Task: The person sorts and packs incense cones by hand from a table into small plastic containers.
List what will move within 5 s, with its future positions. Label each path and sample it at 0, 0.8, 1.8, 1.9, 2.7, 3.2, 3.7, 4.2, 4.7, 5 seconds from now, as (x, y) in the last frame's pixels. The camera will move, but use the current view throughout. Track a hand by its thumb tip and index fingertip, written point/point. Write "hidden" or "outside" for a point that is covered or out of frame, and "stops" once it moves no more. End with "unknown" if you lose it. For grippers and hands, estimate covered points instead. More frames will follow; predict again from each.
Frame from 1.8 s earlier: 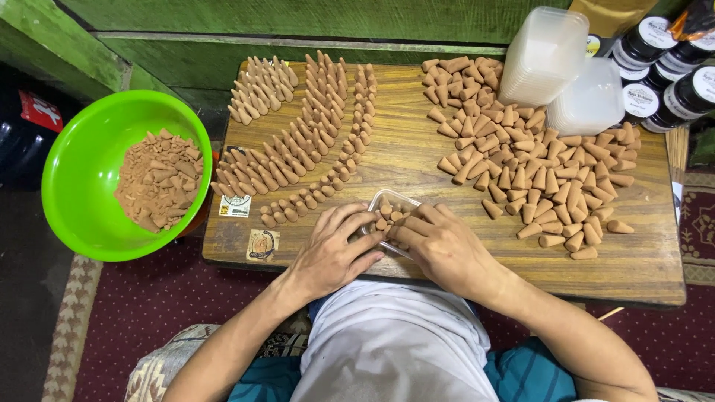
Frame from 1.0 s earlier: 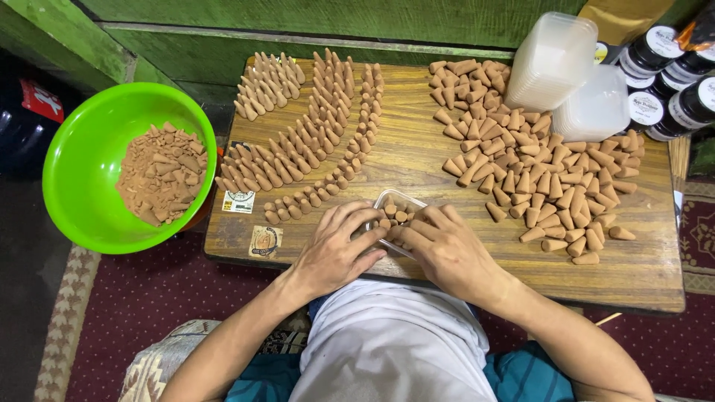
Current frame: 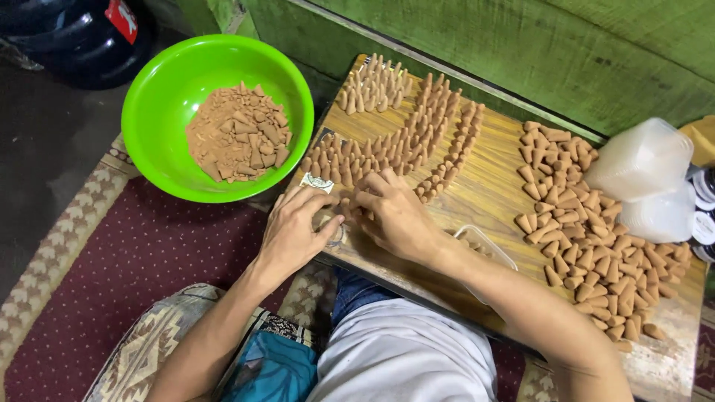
small bunch of brown incense cones: (345, 208) (341, 198) (502, 247) (516, 260) (485, 271) (481, 271) (481, 272) hidden hidden hidden
left hand: (341, 219)/(336, 203) (334, 209)/(335, 200) (501, 255)/(504, 239) (518, 264)/(520, 249) (484, 307)/(482, 288) (481, 306)/(479, 287) (481, 308)/(478, 289) (419, 254)/(421, 228) (347, 217)/(341, 202) (343, 217)/(340, 205)
right hand: (362, 224)/(364, 218) (350, 222)/(355, 212) (497, 258)/(507, 246) (514, 270)/(522, 260) (497, 284)/(498, 296) (497, 291)/(499, 296) (502, 289)/(491, 285) (468, 263)/(467, 262) (376, 223)/(374, 218) (362, 225)/(361, 215)

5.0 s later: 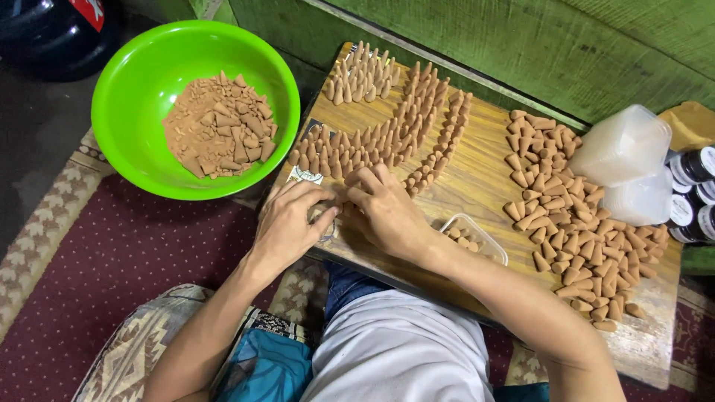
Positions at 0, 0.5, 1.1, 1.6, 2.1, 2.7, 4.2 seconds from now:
small bunch of brown incense cones: (341, 204) (342, 206) (483, 239) (526, 273) (488, 268) (492, 267) hidden
left hand: (337, 212)/(333, 200) (337, 208)/(338, 201) (482, 243)/(484, 232) (515, 273)/(517, 265) (483, 297)/(480, 277) (482, 295)/(478, 278) (471, 282)/(495, 229)
right hand: (356, 219)/(354, 209) (352, 216)/(353, 212) (483, 256)/(486, 241) (540, 281)/(538, 276) (497, 285)/(499, 285) (510, 294)/(507, 295) (514, 286)/(509, 281)

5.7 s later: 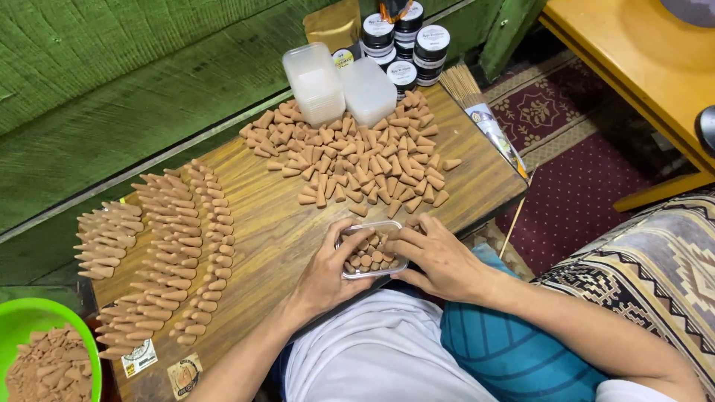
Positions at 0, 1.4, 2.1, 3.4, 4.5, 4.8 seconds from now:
left hand: (376, 277)/(375, 233) (368, 274)/(357, 242) (362, 273)/(352, 253) (359, 273)/(355, 261) (370, 275)/(367, 256) (376, 279)/(372, 256)
right hand: (391, 273)/(385, 251) (378, 283)/(363, 245) (374, 285)/(360, 251) (373, 287)/(359, 258) (380, 283)/(372, 252) (386, 279)/(382, 249)

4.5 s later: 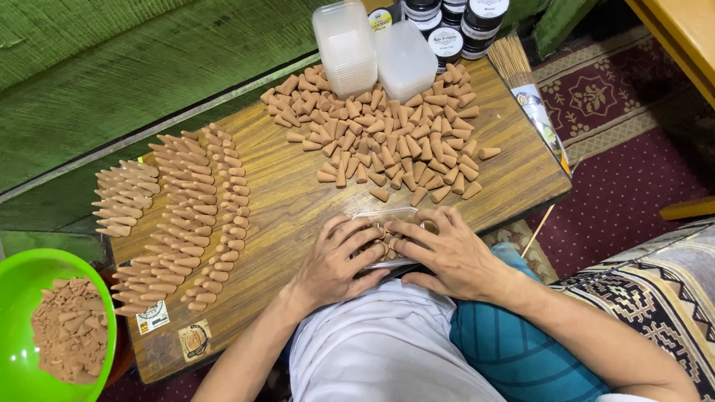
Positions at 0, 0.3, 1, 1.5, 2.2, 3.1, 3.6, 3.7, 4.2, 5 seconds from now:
clear plastic container with incense cones: (387, 238) (390, 237) (391, 238) (383, 241) (339, 240) (345, 244) stops
translucent plastic lid: (406, 58) (406, 58) (406, 58) (406, 58) (406, 58) (410, 43) (412, 47) (412, 48) (415, 48) (381, 120)
left hand: (388, 269)/(387, 248) (394, 274)/(392, 249) (393, 265)/(393, 228) (368, 266)/(364, 227) (330, 268)/(309, 229) (403, 98)/(403, 84) (408, 87)/(406, 88) (409, 85)/(408, 86) (407, 86)/(408, 87) (409, 161)/(394, 147)
right hand: (397, 278)/(392, 244) (405, 275)/(404, 243) (409, 266)/(404, 232) (405, 262)/(397, 228) (360, 257)/(349, 217) (421, 76)/(432, 62) (427, 75)/(437, 63) (427, 78)/(436, 64) (433, 79)/(439, 64) (418, 133)/(422, 122)

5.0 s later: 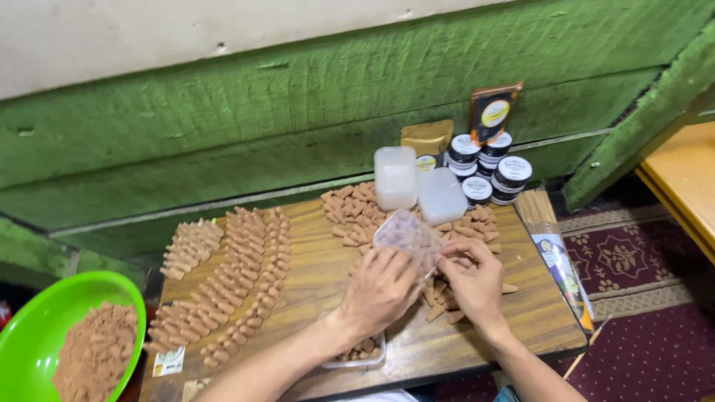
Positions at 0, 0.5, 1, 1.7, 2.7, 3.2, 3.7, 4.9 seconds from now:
clear plastic container with incense cones: (357, 349) (357, 349) (348, 344) (346, 347) (347, 346) (352, 346) (418, 340) (555, 313)
translucent plastic lid: (408, 242) (345, 325) (340, 341) (341, 345) (342, 344) (350, 343) (419, 336) (558, 311)
left hand: (424, 281)/(414, 266) (348, 358)/(340, 297) (344, 376)/(324, 306) (344, 387)/(328, 321) (345, 372)/(336, 314) (348, 367)/(343, 313) (420, 372)/(423, 305) (511, 318)/(514, 289)
right hand: (437, 260)/(441, 251) (374, 304)/(374, 295) (365, 315)/(363, 307) (363, 318)/(361, 314) (347, 357)/(343, 323) (351, 382)/(344, 325) (422, 362)/(421, 315) (537, 322)/(591, 310)

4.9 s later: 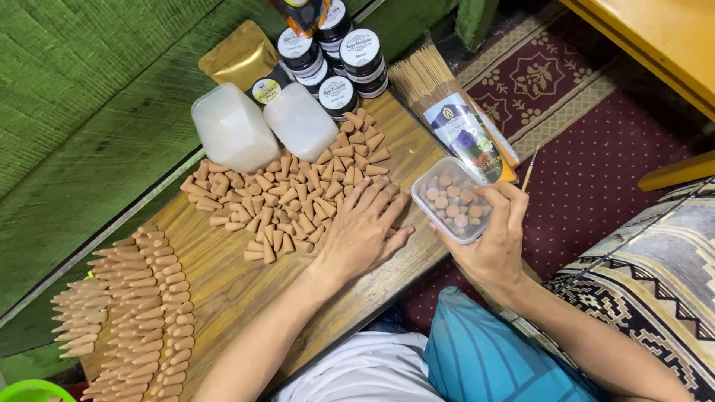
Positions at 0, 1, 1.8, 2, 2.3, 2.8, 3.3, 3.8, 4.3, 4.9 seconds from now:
empty clear plastic container: (227, 121) (227, 121) (227, 121) (227, 121) (225, 125) (222, 127) (214, 122) (208, 147) (207, 208) (226, 272)
pile of loose brown incense cones: (299, 192) (283, 207) (233, 224) (253, 237) stops
left hand: (411, 231)/(406, 197) (313, 288)/(257, 233) (272, 261)/(207, 217) (236, 215)/(183, 183) (230, 206)/(177, 166) (240, 212)/(173, 165) (244, 207)/(161, 166) (234, 234)/(155, 200) (174, 289)/(175, 266) (168, 315)/(159, 285)
right hand: (435, 225)/(479, 189) (335, 284)/(334, 222) (270, 248)/(277, 191) (239, 192)/(249, 144) (212, 183)/(233, 131) (206, 196)/(227, 132) (208, 207)/(221, 132) (203, 225)/(212, 161) (204, 249)/(207, 213) (195, 294)/(196, 267)

